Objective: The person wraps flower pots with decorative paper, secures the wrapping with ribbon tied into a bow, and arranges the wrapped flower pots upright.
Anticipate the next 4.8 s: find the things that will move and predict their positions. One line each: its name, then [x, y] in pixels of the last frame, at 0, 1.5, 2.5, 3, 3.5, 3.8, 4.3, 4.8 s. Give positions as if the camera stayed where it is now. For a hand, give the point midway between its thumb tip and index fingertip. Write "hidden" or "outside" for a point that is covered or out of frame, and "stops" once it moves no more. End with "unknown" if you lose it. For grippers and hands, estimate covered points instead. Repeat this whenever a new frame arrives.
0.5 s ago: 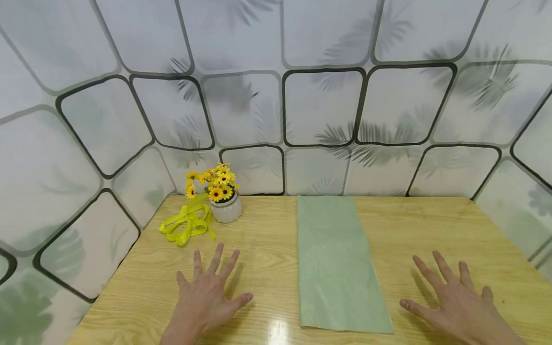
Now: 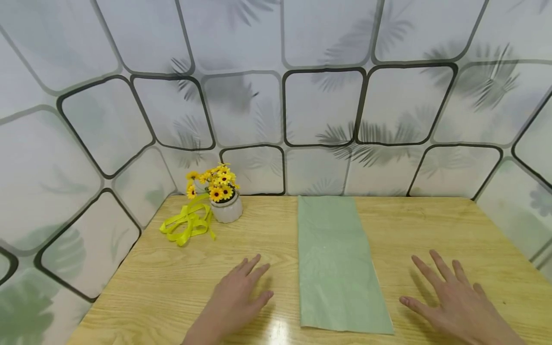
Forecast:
green and beige wrapping paper: [336, 259] [335, 256] [334, 253] [335, 250] [335, 252] [336, 256] [334, 253] [324, 255]
left hand: [272, 278] [336, 300] [345, 306] [340, 293] [333, 268] [323, 262] [297, 263] [270, 267]
right hand: [407, 274] [403, 287] [376, 317] [377, 318] [377, 319] [376, 317] [380, 320] [384, 324]

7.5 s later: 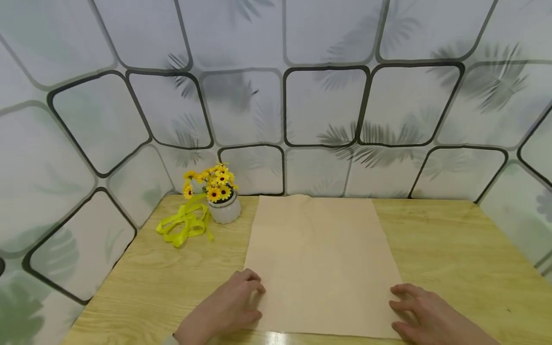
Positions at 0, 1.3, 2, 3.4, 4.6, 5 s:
left hand: [264, 307] [266, 283] [232, 219] [224, 200] [228, 201] [229, 197]
right hand: [390, 317] [383, 304] stops

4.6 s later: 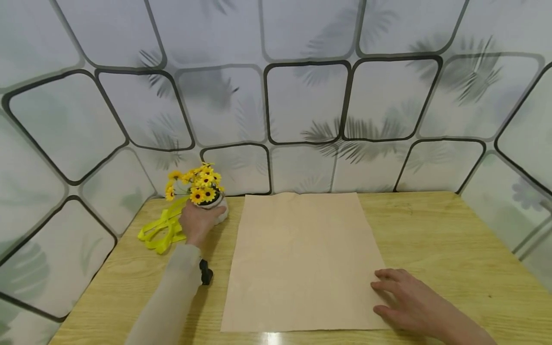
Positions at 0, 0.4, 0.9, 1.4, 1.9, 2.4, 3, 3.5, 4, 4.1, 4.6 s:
white pot of yellow flowers: [208, 197] [211, 195] [225, 189] [246, 192] [272, 203] [298, 213] [321, 219] [324, 221] stops
left hand: [213, 204] [214, 199] [226, 192] [250, 195] [273, 207] [297, 218] [318, 221] [321, 224] [310, 227] [309, 228] [300, 233]

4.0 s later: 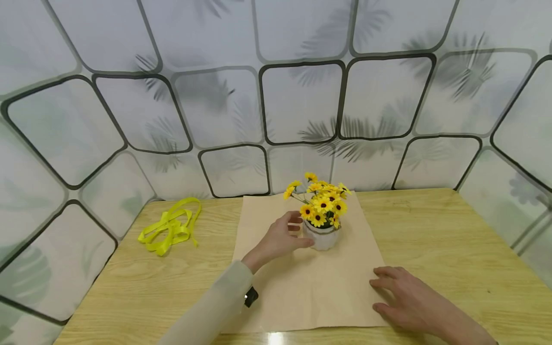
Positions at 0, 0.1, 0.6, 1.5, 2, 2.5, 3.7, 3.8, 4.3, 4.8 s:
white pot of yellow flowers: [323, 221] [323, 221] [323, 221] [323, 221] [323, 221] [323, 221] [336, 213] [335, 212] [337, 212] [342, 211]
left hand: [308, 226] [307, 227] [299, 233] [290, 233] [291, 235] [291, 237] [316, 226] [319, 226] [320, 224] [322, 218]
right hand: [370, 297] [369, 297] [358, 261] [324, 226] [323, 223] [325, 223] [334, 215] [333, 216] [337, 219] [343, 216]

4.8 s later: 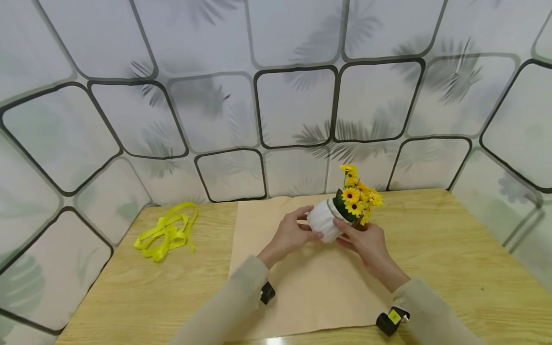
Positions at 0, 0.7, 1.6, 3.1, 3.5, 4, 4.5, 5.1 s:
white pot of yellow flowers: [338, 213] [341, 219] [346, 223] [350, 228] [348, 232] [349, 231] [344, 231] [345, 228]
left hand: [318, 220] [321, 221] [326, 221] [331, 231] [331, 235] [327, 231] [303, 256] [303, 255]
right hand: [339, 217] [344, 220] [345, 227] [351, 253] [345, 236] [341, 236] [333, 231] [333, 229]

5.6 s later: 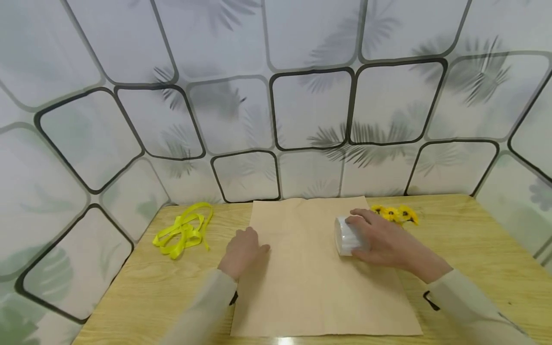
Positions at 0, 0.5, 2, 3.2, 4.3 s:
green and beige wrapping paper: [317, 261] [317, 261] [304, 260] [302, 263] [313, 254]
white pot of yellow flowers: [361, 234] [362, 236] [350, 234] [332, 236] [332, 236]
left hand: [263, 245] [250, 250] [240, 233] [277, 196] [314, 194]
right hand: [348, 236] [353, 236] [345, 238] [326, 238] [327, 237]

